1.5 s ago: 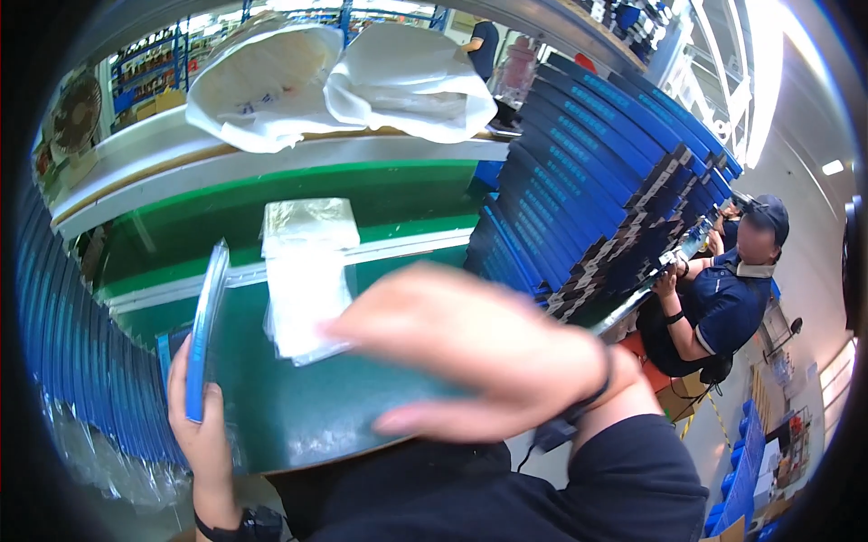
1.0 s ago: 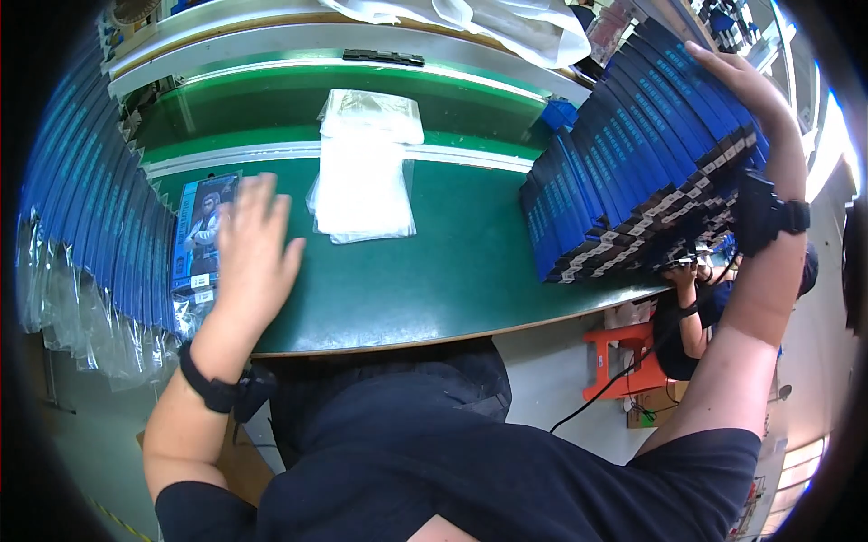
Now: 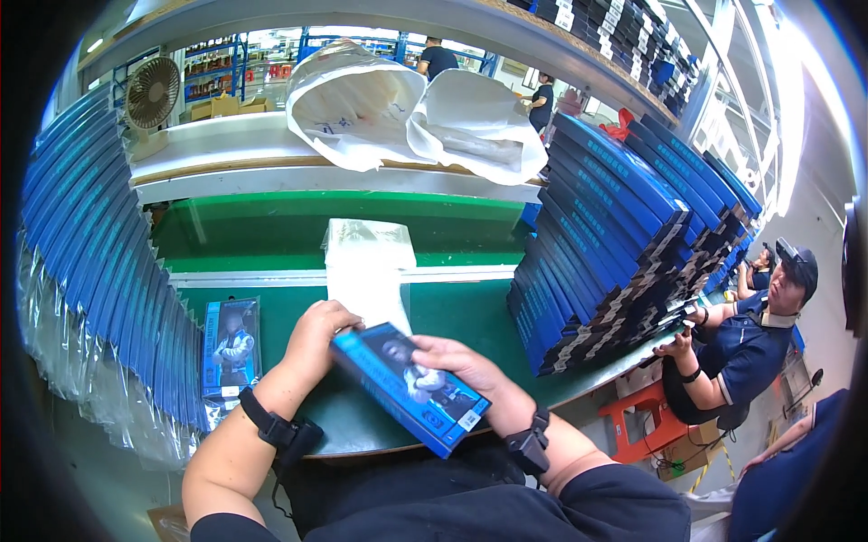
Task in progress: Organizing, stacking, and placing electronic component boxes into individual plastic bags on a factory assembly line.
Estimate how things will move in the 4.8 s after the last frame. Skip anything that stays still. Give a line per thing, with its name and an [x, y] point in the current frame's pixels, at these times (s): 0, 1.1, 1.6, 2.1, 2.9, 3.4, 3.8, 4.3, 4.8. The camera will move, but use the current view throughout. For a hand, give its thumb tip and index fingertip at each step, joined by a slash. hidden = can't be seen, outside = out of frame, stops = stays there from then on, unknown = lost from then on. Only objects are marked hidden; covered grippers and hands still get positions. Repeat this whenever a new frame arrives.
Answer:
blue battery box: [410, 386] [404, 381] [413, 389] [375, 357] [263, 309] [224, 343] stops
blue battery box: [617, 163] [617, 163] [617, 163] [617, 163] [617, 163] [617, 163] [604, 154] [504, 315] [397, 372]
clear plastic bag: [365, 291] [372, 302] [371, 307] [358, 323] [270, 315] [227, 353] stops
clear plastic bag: hidden hidden hidden hidden [371, 314] [371, 314] [373, 312] [365, 313] [367, 295]
left hand: [350, 329]/[357, 322] [345, 345]/[364, 332] [369, 339]/[364, 339] [350, 333]/[368, 330] [261, 362]/[253, 308] [319, 349]/[305, 306] [363, 343]/[370, 340] [364, 335]/[367, 327] [352, 333]/[355, 322]
right hand: [416, 353]/[390, 342] [405, 355]/[400, 325] [419, 375]/[423, 370] [413, 419]/[413, 333] [413, 434]/[361, 359] [662, 93]/[651, 71] [614, 157]/[605, 123] [503, 275]/[450, 304] [401, 343]/[370, 334]

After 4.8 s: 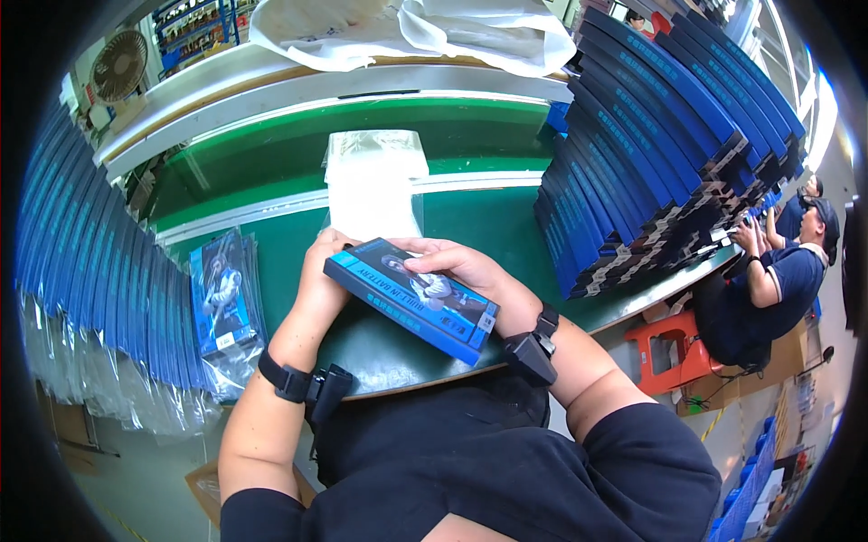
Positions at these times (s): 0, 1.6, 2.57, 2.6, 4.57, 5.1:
blue battery box: [411, 298] [354, 279] [213, 287] stops
clear plastic bag: [372, 210] [359, 262] [217, 295] stops
left hand: [361, 255]/[364, 242] [338, 273]/[364, 266] [276, 276]/[250, 242] [294, 254]/[268, 219] [362, 250]/[360, 244] [347, 250]/[347, 247]
right hand: [414, 264]/[381, 255] [409, 362]/[419, 228] [756, 184]/[701, 79] [789, 152]/[735, 78] [423, 258]/[401, 253] [408, 257]/[384, 250]

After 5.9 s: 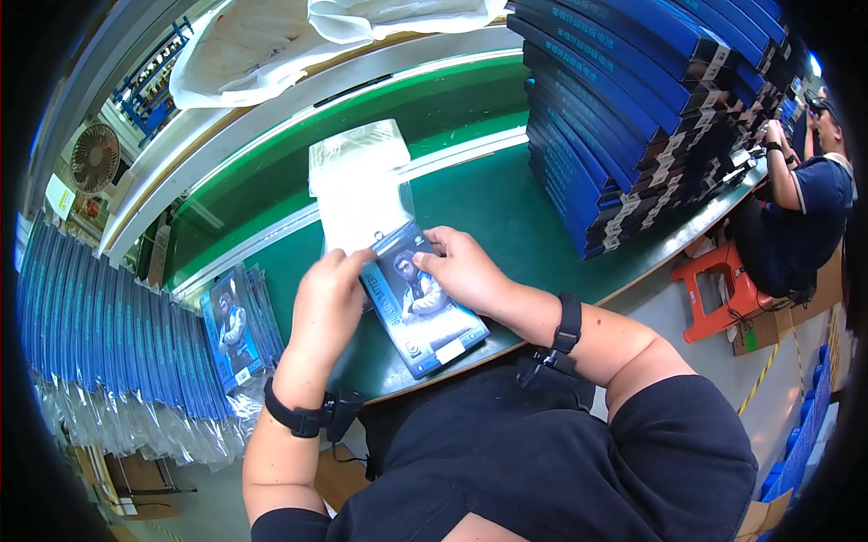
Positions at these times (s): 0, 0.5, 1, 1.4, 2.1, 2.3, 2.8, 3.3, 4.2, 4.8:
blue battery box: [420, 298] [377, 319] [417, 277] [239, 281] [223, 329] stops
blue battery box: hidden [613, 7] [613, 7] [613, 7] outside outside [481, 278] [422, 345] [425, 352] [432, 344]
clear plastic bag: [366, 224] [356, 263] [414, 274] [247, 287] [227, 340] stops
clear plastic bag: hidden hidden hidden hidden [368, 247] [366, 240] [369, 247] [365, 241] [370, 247] [341, 269]
left hand: [351, 279]/[367, 257] [320, 249]/[343, 237] [379, 281]/[430, 283] [252, 344]/[227, 303] [366, 311]/[380, 294] [375, 298]/[378, 292] [374, 317]/[378, 306] [364, 306]/[366, 295] [363, 293]/[367, 277] [349, 302]/[352, 295]
right hand: [414, 256]/[413, 242] [389, 305]/[395, 303] [447, 236]/[421, 233] [422, 380]/[315, 253] outside unknown

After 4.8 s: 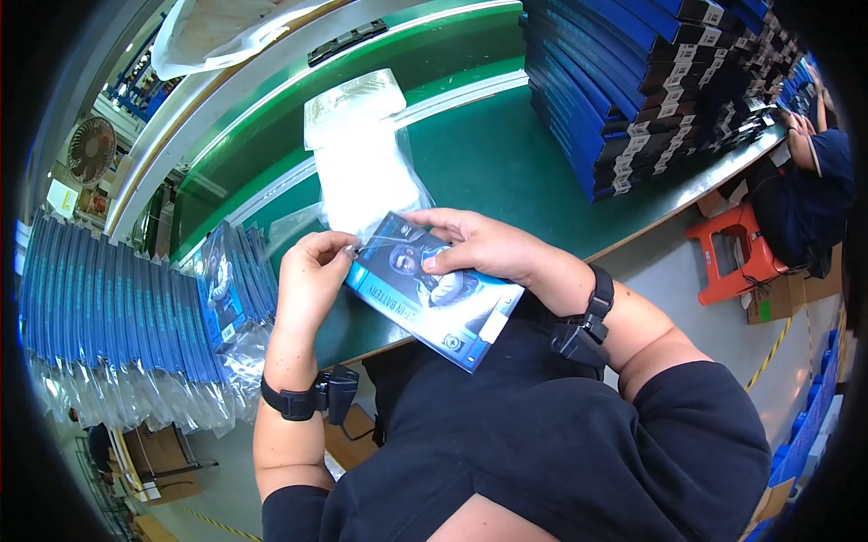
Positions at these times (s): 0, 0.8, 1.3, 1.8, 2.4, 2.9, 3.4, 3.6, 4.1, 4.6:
blue battery box: [434, 290] [426, 280] [432, 286] [430, 274] [432, 277] [431, 290] [425, 305] [427, 310] [426, 308] [419, 295]
left hand: [348, 250]/[351, 242] [348, 255]/[353, 235] [350, 269]/[363, 241] [342, 266]/[344, 265] [345, 246]/[347, 239] [344, 244]/[332, 237] [340, 254]/[327, 249] [348, 258]/[338, 251] [338, 276]/[339, 255] [337, 283]/[336, 260]
right hand: [426, 268]/[403, 226] [431, 262]/[426, 198] [428, 267]/[423, 217] [432, 258]/[430, 192] [429, 256]/[424, 213] [422, 270]/[410, 231] [416, 287]/[402, 251] [415, 293]/[399, 257] [416, 288]/[400, 241] [415, 278]/[405, 222]

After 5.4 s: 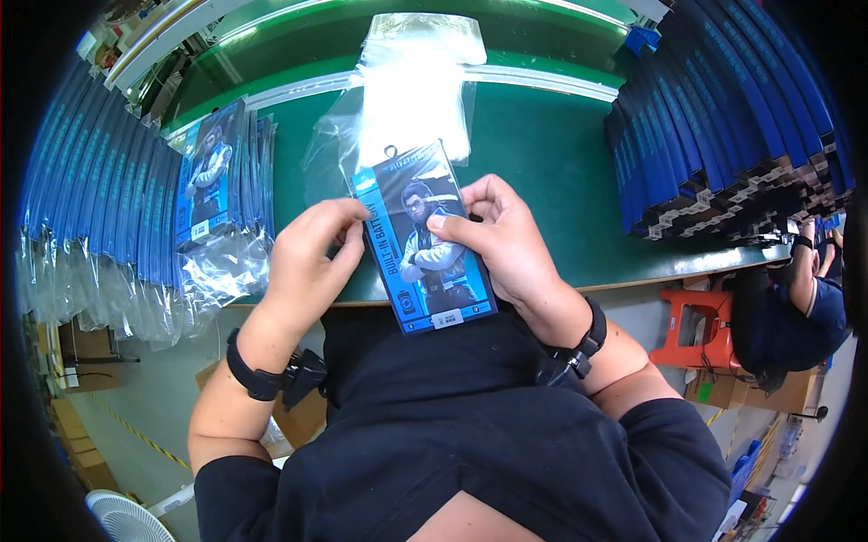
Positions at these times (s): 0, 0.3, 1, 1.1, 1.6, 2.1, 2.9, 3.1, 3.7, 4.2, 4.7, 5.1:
blue battery box: [425, 238] [388, 250] [375, 182] [373, 213] [368, 177] [380, 199] [439, 148] [184, 121] [189, 178] [149, 214] stops
clear plastic bag: [380, 152] [357, 178] [321, 131] [313, 143] [320, 128] [317, 156] [433, 153] [188, 125] [190, 185] [148, 230] stops
tall stack of bagged blue boxes: [100, 172] [100, 172] [100, 172] [100, 172] [100, 172] [100, 172] [100, 172] [100, 172] [100, 172] [100, 172] [84, 170] [74, 168]
left hand: [360, 224]/[358, 218] [363, 186]/[386, 179] [395, 142]/[434, 134] [384, 139]/[419, 129] [433, 203]/[443, 146] [372, 157]/[394, 139] [358, 191]/[386, 170] [182, 207]/[160, 152] [255, 234]/[225, 194] [215, 270]/[175, 233] unknown
right hand: [437, 219]/[449, 199] [418, 239]/[447, 258] [482, 281]/[492, 179] [478, 295]/[482, 198] [499, 262]/[513, 172] [483, 280]/[491, 174] [380, 318]/[318, 236] [289, 110]/[272, 51] [241, 93]/[238, 131] [270, 130]/[292, 148] [105, 177]/[161, 126] [98, 310]/[126, 211]

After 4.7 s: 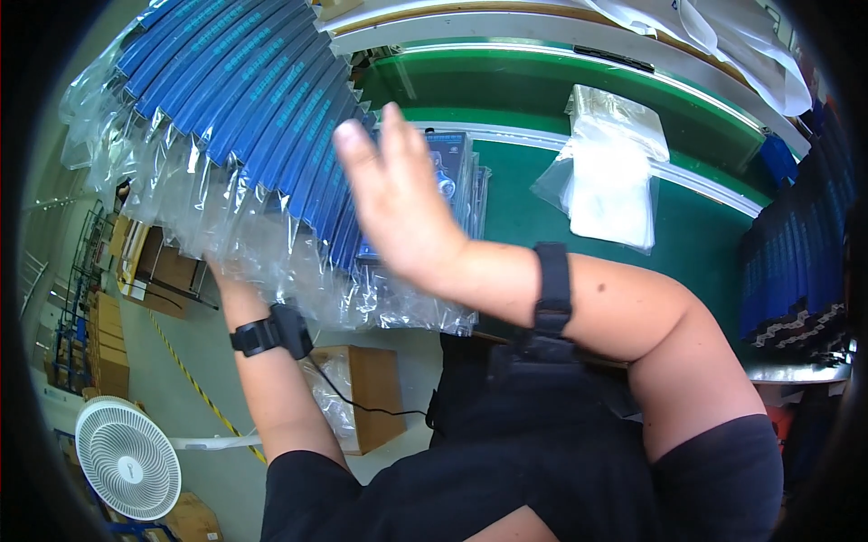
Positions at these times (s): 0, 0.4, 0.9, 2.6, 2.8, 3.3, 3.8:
tall stack of bagged blue boxes: [270, 115] [248, 105] [241, 96] [228, 120] [230, 113] [232, 112] [243, 109]
right hand: [346, 133]/[397, 113] [265, 260]/[335, 178] [282, 269]/[331, 184] [319, 38]/[308, 76] [330, 7]/[317, 48] outside outside

